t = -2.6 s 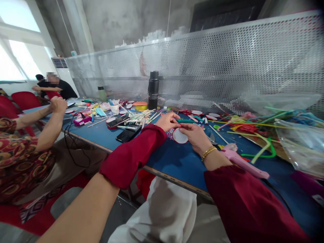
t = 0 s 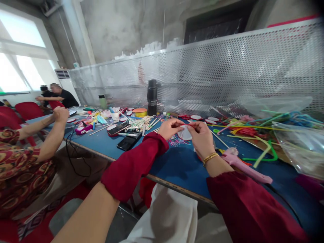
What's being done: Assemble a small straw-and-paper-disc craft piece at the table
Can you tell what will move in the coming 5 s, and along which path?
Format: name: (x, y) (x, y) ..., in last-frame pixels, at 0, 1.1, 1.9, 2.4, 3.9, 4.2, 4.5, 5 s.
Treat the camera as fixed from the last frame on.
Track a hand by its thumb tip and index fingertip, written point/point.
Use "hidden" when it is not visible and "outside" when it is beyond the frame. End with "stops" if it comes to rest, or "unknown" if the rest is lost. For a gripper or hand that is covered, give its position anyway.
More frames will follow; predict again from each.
round white paper disc with red patterned face: (185, 133) (181, 134) (185, 131) (185, 130) (178, 135) (185, 131) stops
left hand: (184, 129)/(183, 125) (182, 127)/(180, 127) (187, 143)/(191, 124) (188, 139)/(190, 121) (180, 126)/(179, 127) (186, 140)/(189, 123) (184, 139)/(188, 123) (181, 139)/(188, 124)
right hand: (188, 126)/(190, 125) (182, 130)/(181, 132) (188, 126)/(186, 125) unknown

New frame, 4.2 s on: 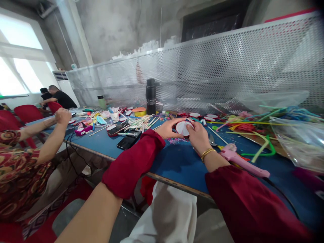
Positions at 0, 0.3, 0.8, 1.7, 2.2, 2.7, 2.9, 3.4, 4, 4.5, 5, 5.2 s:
round white paper disc with red patterned face: (184, 128) (184, 129) (185, 129) (178, 132) (179, 132) (175, 148) stops
left hand: (185, 138)/(188, 120) (184, 137)/(187, 121) (181, 137)/(187, 122) (179, 124)/(179, 124) (180, 121)/(179, 121) (185, 120)/(179, 125) (186, 120)/(181, 124) (186, 124)/(183, 125) (185, 125)/(181, 126) (180, 119)/(177, 121) (185, 124)/(183, 127) (184, 125)/(185, 127)
right hand: (187, 125)/(187, 126) (188, 124)/(187, 126) (188, 125)/(187, 127) (181, 127)/(182, 130) (181, 128)/(181, 131) (174, 142)/(177, 144) (178, 137)/(178, 138) (185, 124)/(183, 124) (183, 125)/(185, 129) (192, 123)/(192, 129) (184, 126)/(182, 126) (185, 126)/(186, 129)

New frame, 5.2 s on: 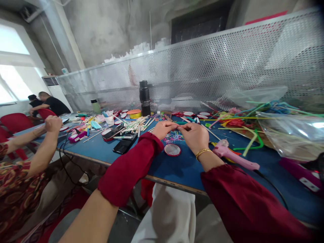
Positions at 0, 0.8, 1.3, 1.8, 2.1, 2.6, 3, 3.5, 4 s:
left hand: (178, 125)/(179, 127) (178, 126)/(178, 127) (180, 126)/(177, 128) (175, 119)/(170, 125) (178, 121)/(174, 126) (168, 125)/(166, 127) (170, 137)/(173, 136) (170, 138)/(172, 139) (172, 129)/(172, 132)
right hand: (179, 126)/(180, 128) (178, 124)/(180, 128) (179, 126)/(183, 133) (177, 121)/(178, 128) (172, 127)/(175, 130) (186, 122)/(187, 128) (184, 123)/(185, 127) (182, 123)/(184, 128) (177, 128)/(176, 129)

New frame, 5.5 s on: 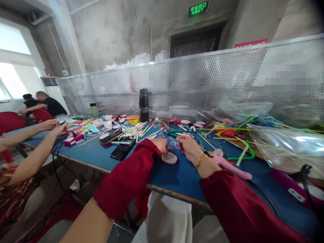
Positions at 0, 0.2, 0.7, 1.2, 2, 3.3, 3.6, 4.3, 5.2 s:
round white paper disc with red patterned face: (170, 158) (172, 153) (175, 144) (171, 137) (169, 140) (168, 130) (171, 133) (172, 135) (175, 133)
left hand: (167, 154)/(164, 152) (169, 148)/(167, 148) (175, 139)/(174, 140) (170, 133)/(170, 132) (170, 135)/(176, 134) (165, 126)/(166, 122) (169, 129)/(171, 125) (171, 132)/(171, 129) (177, 140)/(176, 132)
right hand: (175, 138)/(178, 138) (171, 140)/(174, 140) (174, 137)/(178, 135) (179, 133)/(177, 126) (171, 138)/(172, 132) (169, 137)/(178, 134) (176, 129)/(176, 134) (170, 134)/(174, 137) (174, 132)/(178, 135)

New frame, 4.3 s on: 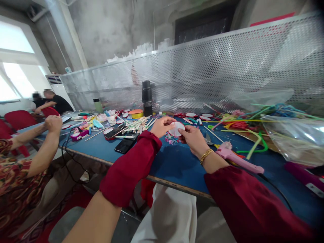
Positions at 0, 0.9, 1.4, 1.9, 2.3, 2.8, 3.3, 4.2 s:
left hand: (175, 126)/(176, 122) (182, 133)/(180, 125) (182, 136)/(182, 127) (182, 137)/(182, 129) (175, 121)/(176, 120) (173, 118)/(172, 123) (172, 118)/(171, 125) (173, 125)/(172, 126)

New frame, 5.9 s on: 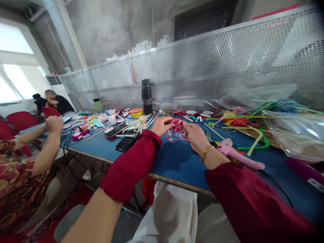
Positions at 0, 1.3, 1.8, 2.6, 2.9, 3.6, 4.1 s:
left hand: (176, 124)/(177, 123) (175, 122)/(172, 121) (176, 120)/(172, 122) (174, 119)/(175, 119) (177, 124)/(178, 119) (180, 134)/(185, 116) (178, 134)/(184, 118)
right hand: (181, 121)/(185, 130) (177, 124)/(181, 134) (177, 125)/(181, 133) (182, 124)/(179, 121) (183, 124)/(185, 115) (180, 123)/(183, 124) (180, 124)/(184, 124)

